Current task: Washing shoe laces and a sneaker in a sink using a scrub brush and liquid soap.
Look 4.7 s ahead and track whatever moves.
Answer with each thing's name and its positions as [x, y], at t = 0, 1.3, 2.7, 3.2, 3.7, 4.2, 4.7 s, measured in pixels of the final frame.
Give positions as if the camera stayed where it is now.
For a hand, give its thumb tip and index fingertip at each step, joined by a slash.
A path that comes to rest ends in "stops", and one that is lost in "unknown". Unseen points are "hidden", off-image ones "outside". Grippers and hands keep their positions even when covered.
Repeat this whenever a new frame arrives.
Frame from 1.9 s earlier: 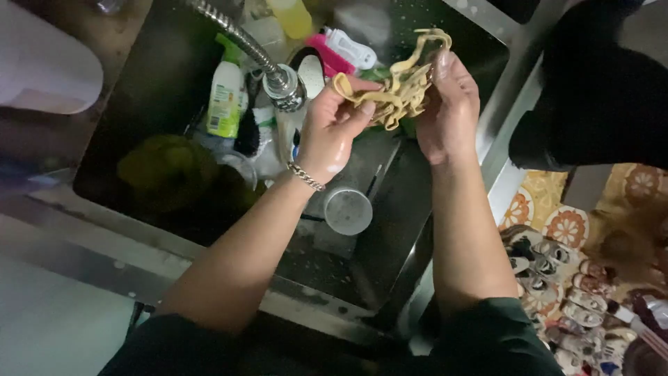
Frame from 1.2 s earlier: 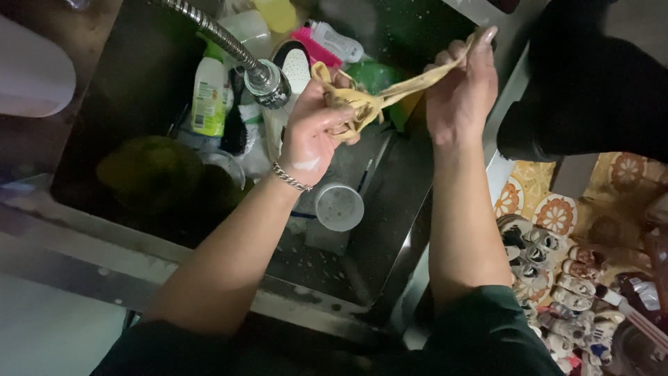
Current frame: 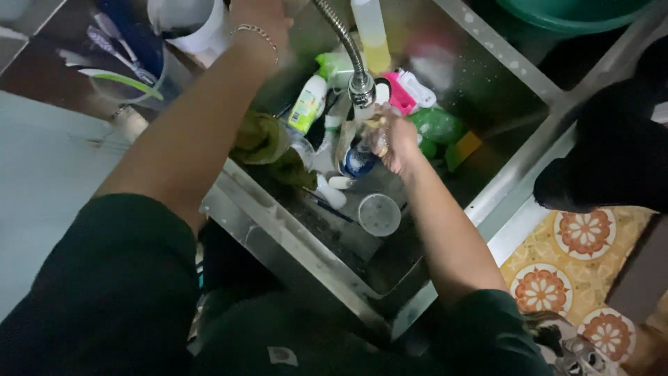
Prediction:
beige shoelaces: [376, 134] [301, 169] [310, 151] [238, 178] [240, 174] [229, 158] [236, 164]
white cleaner bottle: [416, 89] [416, 89] [442, 150] [413, 133] [411, 126] stops
small white plastic bottle: [330, 193] [330, 193] [330, 193] [330, 193] [338, 190] [352, 183] [365, 181]
left hand: [292, 62]/[281, 37] [299, 139]/[302, 146] [312, 125]/[311, 132] [258, 167]/[247, 173] [262, 165]/[248, 168] [236, 167]/[228, 141] [252, 167]/[239, 147]
right hand: [385, 107]/[379, 114] [377, 159]/[386, 149] [434, 149]/[454, 139] [418, 145]/[442, 118] [320, 196]/[327, 187] [362, 181]/[377, 167] [362, 180]/[373, 165]

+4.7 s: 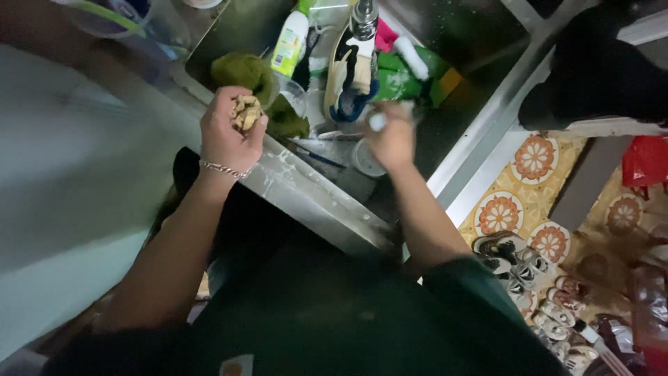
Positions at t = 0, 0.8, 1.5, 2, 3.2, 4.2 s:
beige shoelaces: [245, 112] [242, 109] [252, 105] [272, 122] [344, 175] [351, 189]
white, black and blue sneaker: [353, 71] [419, 22] [433, 69] stops
white bottle with brush tip: hidden [342, 38] [348, 40] [331, 121] [398, 168] [399, 168]
left hand: [262, 115]/[247, 93] [261, 114]/[245, 93] [275, 110]/[250, 78] [282, 135]/[280, 106] [359, 180]/[350, 177] [342, 188]/[356, 175]
right hand: [363, 123]/[373, 107] [440, 60]/[434, 23] [338, 57]/[346, 62] [367, 123]/[377, 110] [424, 145]/[404, 153] [391, 149]/[396, 140]

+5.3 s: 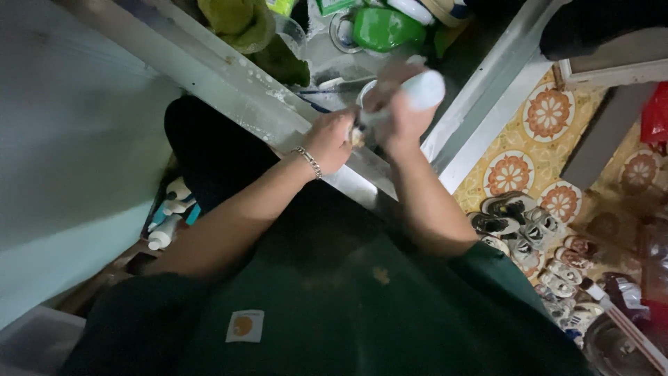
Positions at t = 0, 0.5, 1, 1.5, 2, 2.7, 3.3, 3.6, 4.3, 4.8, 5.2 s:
beige shoelaces: [356, 135] [358, 129] [355, 137] hidden hidden [353, 120] [367, 131] [360, 133] [360, 141] [359, 140] [361, 132]
white bottle with brush tip: [405, 100] [409, 94] [411, 105] [397, 120] [388, 130] [448, 90] [467, 107] [471, 112] [479, 123] [473, 118] [471, 114]
left hand: [348, 134]/[357, 125] [349, 137]/[354, 128] [357, 135]/[361, 126] [356, 138]/[354, 135] [370, 135]/[369, 122] [347, 124]/[359, 119] [392, 142]/[389, 128] [390, 150]/[390, 122] [393, 160]/[390, 127] [394, 156]/[391, 135] [384, 147]/[392, 120]
right hand: [393, 93]/[414, 78] [385, 122]/[402, 96] [387, 107]/[405, 89] [422, 81]/[396, 93] [396, 135]/[397, 109] [457, 61]/[464, 67] [538, 70]/[478, 101] [542, 68]/[480, 101] [499, 81]/[474, 110] [461, 92]/[469, 107] [454, 98]/[466, 108]

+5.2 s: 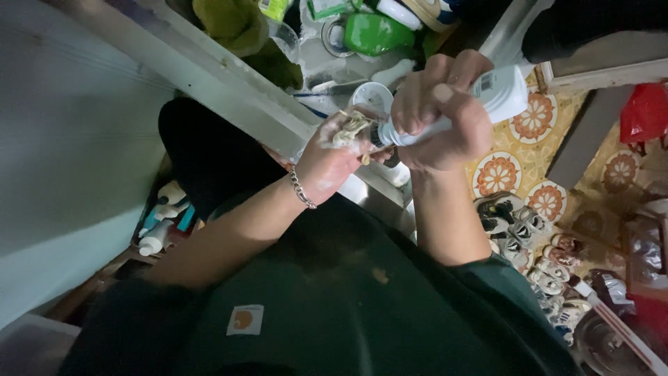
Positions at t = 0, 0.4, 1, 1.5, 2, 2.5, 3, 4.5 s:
beige shoelaces: [352, 131] [345, 102] [318, 88] [303, 74] [293, 57] [318, 54] [343, 132] [338, 140]
white bottle with brush tip: [453, 109] [480, 83] [377, 63] [343, 36] [309, 8] stops
white scrub brush with dark bristles: [334, 86] [334, 86] [334, 86] [334, 86] [334, 86] [339, 40] [378, 104] [365, 110]
left hand: [374, 144]/[381, 119] [317, 83]/[356, 86] [290, 43]/[305, 78] [280, 31]/[293, 47] [280, 35]/[293, 41] [321, 59]/[320, 28] [339, 119]/[345, 115] [349, 141]/[345, 134]
right hand: [437, 94]/[449, 103] [503, 41]/[487, 68] [374, 54]/[378, 60] [345, 90]/[344, 85] [348, 65]/[349, 67] [349, 58]/[350, 50] [382, 100]/[392, 109] [373, 102]/[380, 112]

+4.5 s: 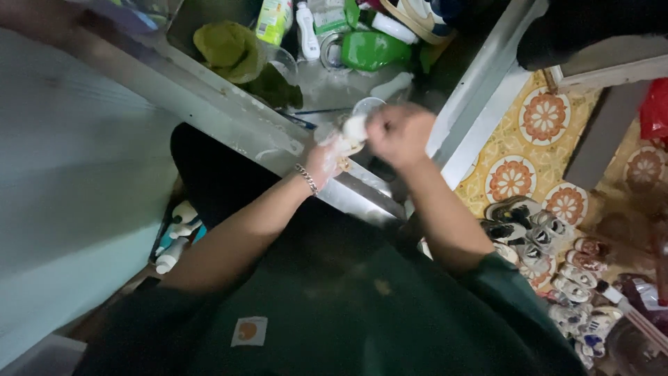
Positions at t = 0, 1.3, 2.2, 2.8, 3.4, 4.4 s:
beige shoelaces: [341, 155] [342, 150] [341, 156] [331, 144] [333, 135] [328, 151]
white scrub brush with dark bristles: [362, 126] [370, 130] [363, 133] [342, 163] [350, 149] [344, 158]
left hand: [352, 155]/[348, 147] [351, 153]/[349, 137] [355, 157]/[351, 148] [364, 161]/[351, 131] [353, 143]/[346, 117] [356, 143]/[350, 117]
right hand: [370, 118]/[378, 127] [378, 119]/[386, 130] [371, 121]/[382, 135] [348, 143]/[362, 155] [356, 135]/[366, 141] [352, 137]/[366, 152]

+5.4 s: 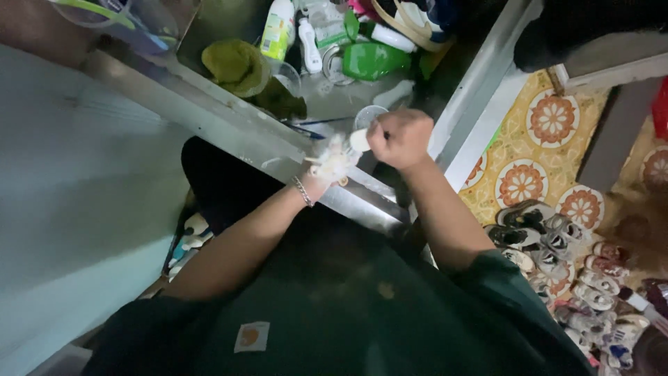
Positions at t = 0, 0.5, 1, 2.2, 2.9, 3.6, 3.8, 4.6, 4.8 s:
beige shoelaces: [334, 160] [334, 152] [328, 151] [327, 141] [350, 145] [347, 141] [342, 141] [339, 146] [342, 152]
white scrub brush with dark bristles: [365, 138] [351, 152] [341, 167] [398, 105] [417, 123] [411, 121] [410, 113] [354, 150] [367, 140]
left hand: [355, 146]/[351, 122] [351, 145]/[349, 122] [352, 140]/[352, 118] [326, 143]/[329, 122] [357, 159]/[345, 142] [362, 164]/[351, 115] [357, 157]/[347, 120] [342, 161]/[337, 141] [346, 164]/[342, 148]
right hand: [373, 124]/[385, 138] [355, 134]/[375, 148] [344, 151]/[356, 160] [408, 105]/[390, 133] [366, 131]/[380, 130] [355, 127]/[367, 124] [355, 120]/[376, 107] [353, 149]/[370, 153] [370, 129]/[376, 128]

